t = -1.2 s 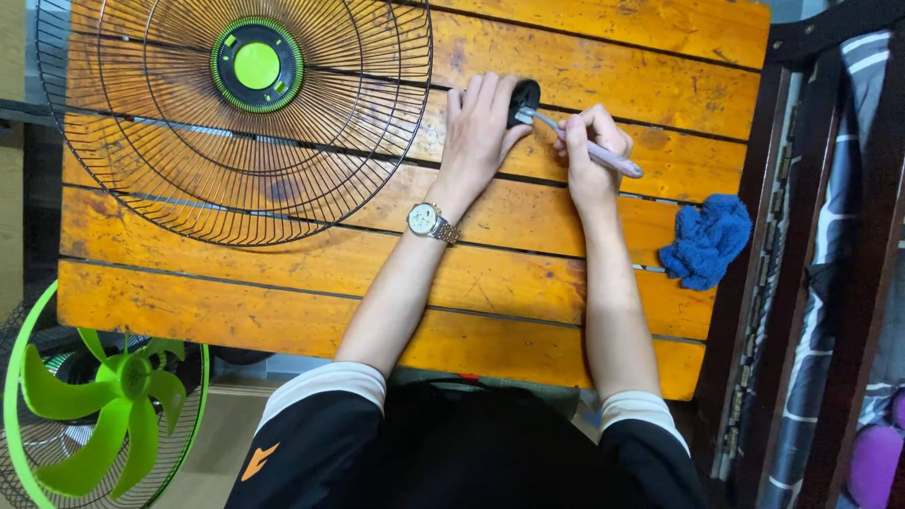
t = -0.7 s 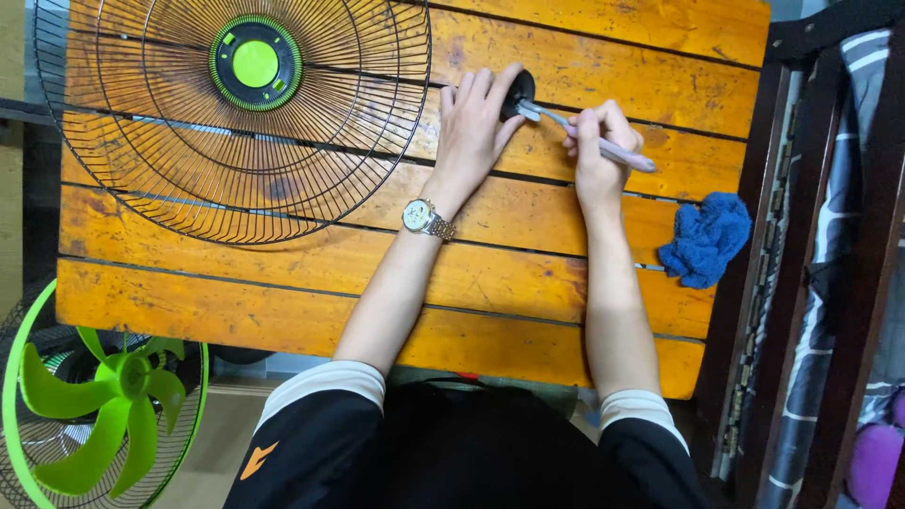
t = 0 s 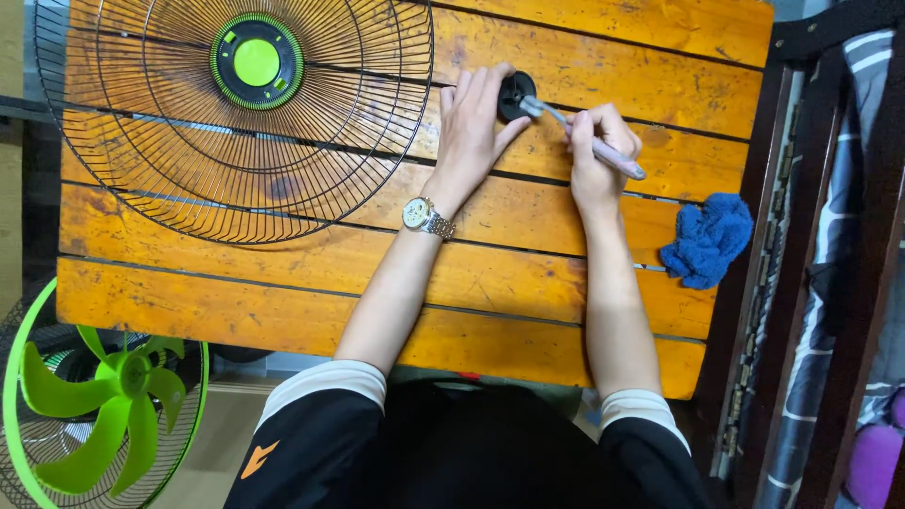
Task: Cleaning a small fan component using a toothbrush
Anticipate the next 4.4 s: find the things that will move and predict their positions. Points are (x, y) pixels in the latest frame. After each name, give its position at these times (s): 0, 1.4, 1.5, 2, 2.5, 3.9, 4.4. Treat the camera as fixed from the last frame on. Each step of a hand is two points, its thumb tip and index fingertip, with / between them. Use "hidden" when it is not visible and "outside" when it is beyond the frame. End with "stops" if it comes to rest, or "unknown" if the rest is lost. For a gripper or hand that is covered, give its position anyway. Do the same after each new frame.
small round black fan cap: (516, 96) (516, 97) (515, 96) (517, 102) (518, 103) (516, 90) (526, 179)
pink and grey toothbrush: (583, 137) (567, 139) (573, 138) (582, 133) (590, 130) (593, 123) (636, 133)
left hand: (531, 123)/(513, 73) (529, 123)/(507, 78) (529, 123)/(508, 77) (536, 128)/(510, 81) (535, 129)/(511, 81) (510, 93)/(527, 63) (516, 88)/(522, 60)
right hand: (584, 111)/(575, 136) (560, 117)/(558, 134) (567, 116)/(563, 134) (579, 110)/(576, 130) (598, 105)/(583, 118) (606, 103)/(577, 111) (665, 100)/(638, 131)

